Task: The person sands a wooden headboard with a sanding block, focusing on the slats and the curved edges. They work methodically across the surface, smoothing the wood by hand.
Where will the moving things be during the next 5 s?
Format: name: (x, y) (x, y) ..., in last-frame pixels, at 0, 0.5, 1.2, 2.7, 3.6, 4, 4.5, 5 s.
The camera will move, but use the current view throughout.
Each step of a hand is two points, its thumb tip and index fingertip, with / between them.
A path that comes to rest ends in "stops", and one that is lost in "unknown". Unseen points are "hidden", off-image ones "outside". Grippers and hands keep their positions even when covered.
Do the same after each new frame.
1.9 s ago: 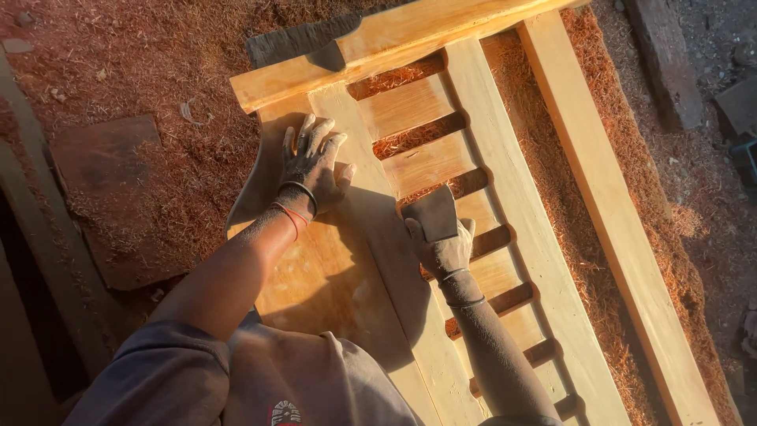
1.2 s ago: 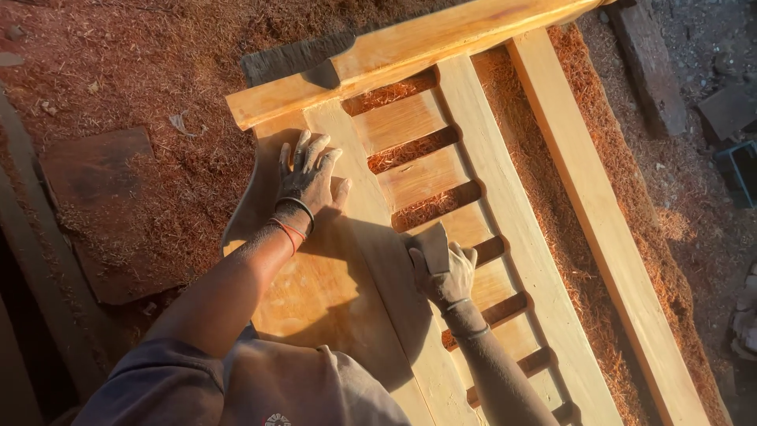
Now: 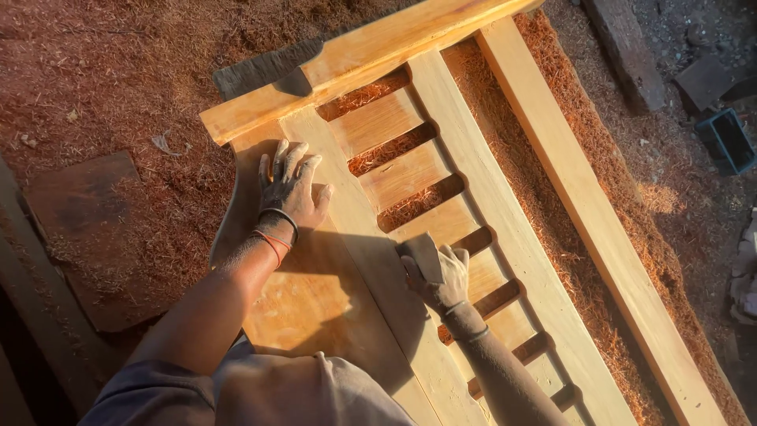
folded gray sandpaper: (421, 257) (427, 261) (408, 219) (431, 255) (433, 258) (426, 245) (423, 239) (496, 326)
right hand: (401, 251)/(402, 246) (405, 262)/(408, 254) (392, 232)/(404, 227) (408, 263)/(417, 255) (408, 264)/(415, 256) (405, 255)/(420, 252) (406, 252)/(412, 249) (463, 329)/(472, 318)

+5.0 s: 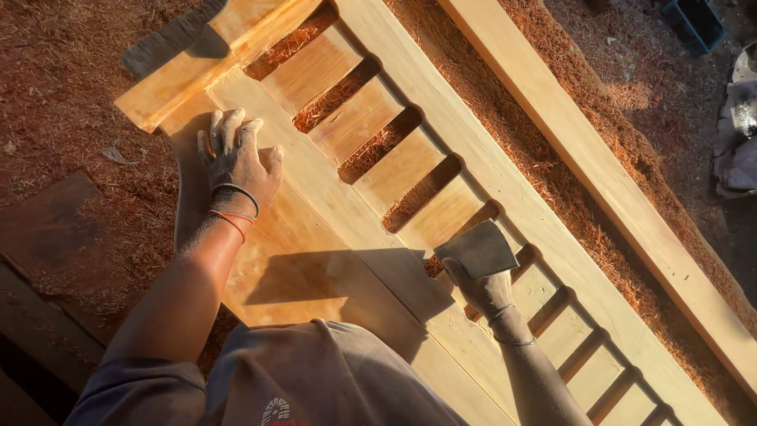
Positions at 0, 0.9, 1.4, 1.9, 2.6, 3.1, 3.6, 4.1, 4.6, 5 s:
folded gray sandpaper: (478, 250) (558, 336) (479, 338) (383, 217) (310, 159) (419, 287) (309, 172) (258, 104) (269, 119) (381, 250)
left hand: (279, 151)/(257, 121) (280, 149)/(259, 118) (271, 148)/(256, 125) (278, 142)/(264, 120) (213, 169)/(201, 138) (209, 168)/(194, 135) (210, 174)/(197, 139) (210, 170)/(197, 142) (207, 169)/(199, 140) (203, 171)/(192, 138)
right hand: (447, 262)/(453, 250) (551, 346)/(578, 313) (453, 377)/(469, 334) (334, 266)/(354, 206) (251, 212)/(284, 146) (366, 335)/(399, 273) (256, 226)/(288, 165) (199, 148)/(234, 91) (208, 166)/(243, 106) (335, 303)/(362, 245)

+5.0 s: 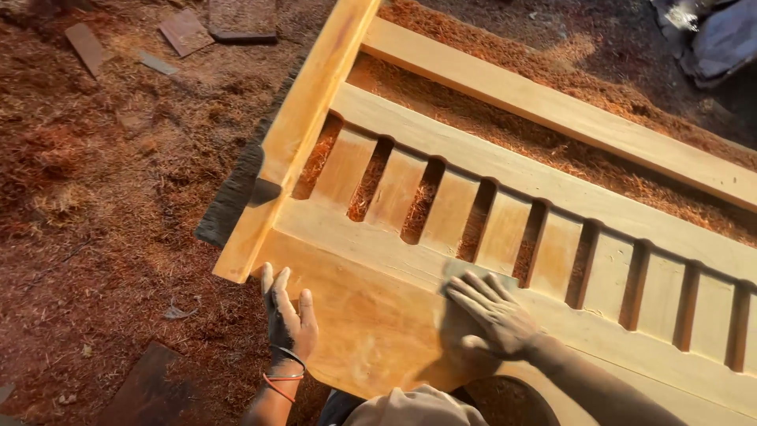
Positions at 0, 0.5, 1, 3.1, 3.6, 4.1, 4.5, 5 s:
folded gray sandpaper: (475, 283) (382, 241) (461, 273) (730, 357) (744, 314) (585, 232) (622, 253) (530, 316)
right hand: (463, 346)/(456, 287) (364, 318)/(357, 244) (447, 336)/(435, 278) (720, 372)/(741, 347) outside/(745, 301) (627, 220)/(602, 210) (669, 235)/(628, 223) (550, 306)/(522, 290)

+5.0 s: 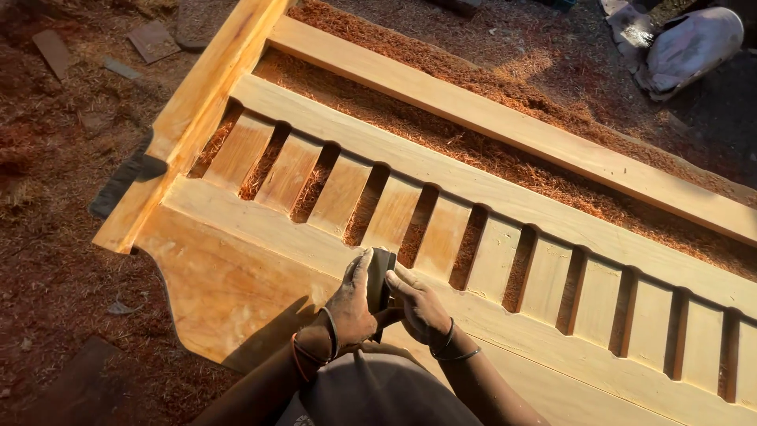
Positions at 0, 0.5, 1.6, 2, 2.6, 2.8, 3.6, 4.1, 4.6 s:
folded gray sandpaper: (380, 284) (377, 295) (379, 288) (378, 288) (383, 281) (385, 283) (385, 283) (496, 208) (377, 158)
left hand: (400, 313)/(362, 247) (354, 302)/(367, 263) (353, 299)/(367, 263) (351, 299)/(365, 263) (384, 306)/(378, 275) (370, 306)/(367, 257) (364, 292)/(353, 249) (313, 265)/(300, 237) (259, 263)/(224, 235)
right hand: (394, 273)/(379, 260) (409, 269)/(386, 271) (387, 286)/(391, 282) (377, 291)/(387, 272) (390, 280)/(384, 267) (387, 282)/(383, 276) (390, 283)/(386, 279) (497, 218)/(491, 215) (344, 176)/(370, 145)

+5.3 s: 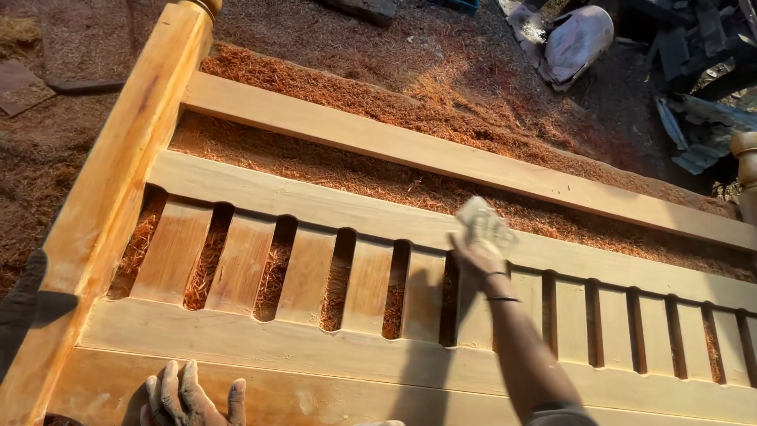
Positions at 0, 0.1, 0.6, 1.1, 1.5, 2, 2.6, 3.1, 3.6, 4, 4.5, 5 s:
folded gray sandpaper: (485, 224) (389, 214) (578, 256) (471, 248) (410, 225) (323, 219) (487, 253) (482, 329) (468, 327) (446, 312) (442, 314) (428, 299)
right hand: (448, 237)/(475, 209) (356, 242)/(380, 197) (547, 262)/(570, 243) (445, 275)/(468, 234) (369, 266)/(391, 215) (301, 257)/(305, 213) (495, 259)/(496, 249) (512, 318)/(489, 306) (469, 336)/(467, 319) (457, 328)/(448, 298) (461, 310)/(456, 281) (467, 358)/(489, 322)

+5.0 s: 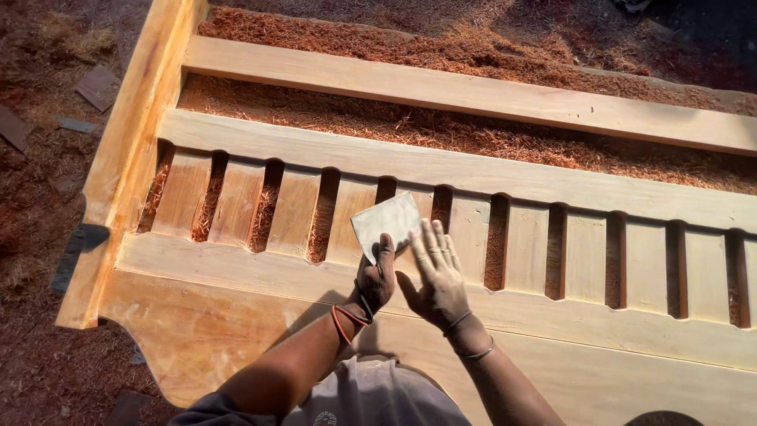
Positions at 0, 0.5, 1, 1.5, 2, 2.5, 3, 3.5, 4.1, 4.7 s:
folded gray sandpaper: (388, 226) (425, 221) (409, 246) (404, 247) (406, 224) (407, 219) (408, 221) (406, 226) (413, 227) (405, 267)
left hand: (394, 248)/(394, 232) (381, 254)/(365, 229) (389, 243)/(403, 235) (387, 247)/(405, 230) (391, 227)/(408, 203) (391, 219)/(408, 196) (393, 219)/(409, 198) (394, 225)/(410, 200) (395, 234)/(411, 208) (388, 267)/(403, 238)
right hand: (404, 267)/(418, 229) (437, 239)/(428, 235) (426, 249)/(415, 235) (420, 253)/(410, 227) (420, 242)/(413, 201) (421, 224)/(413, 194) (422, 228)/(412, 200) (423, 229)/(411, 203) (424, 236)/(414, 206) (421, 267)/(409, 238)

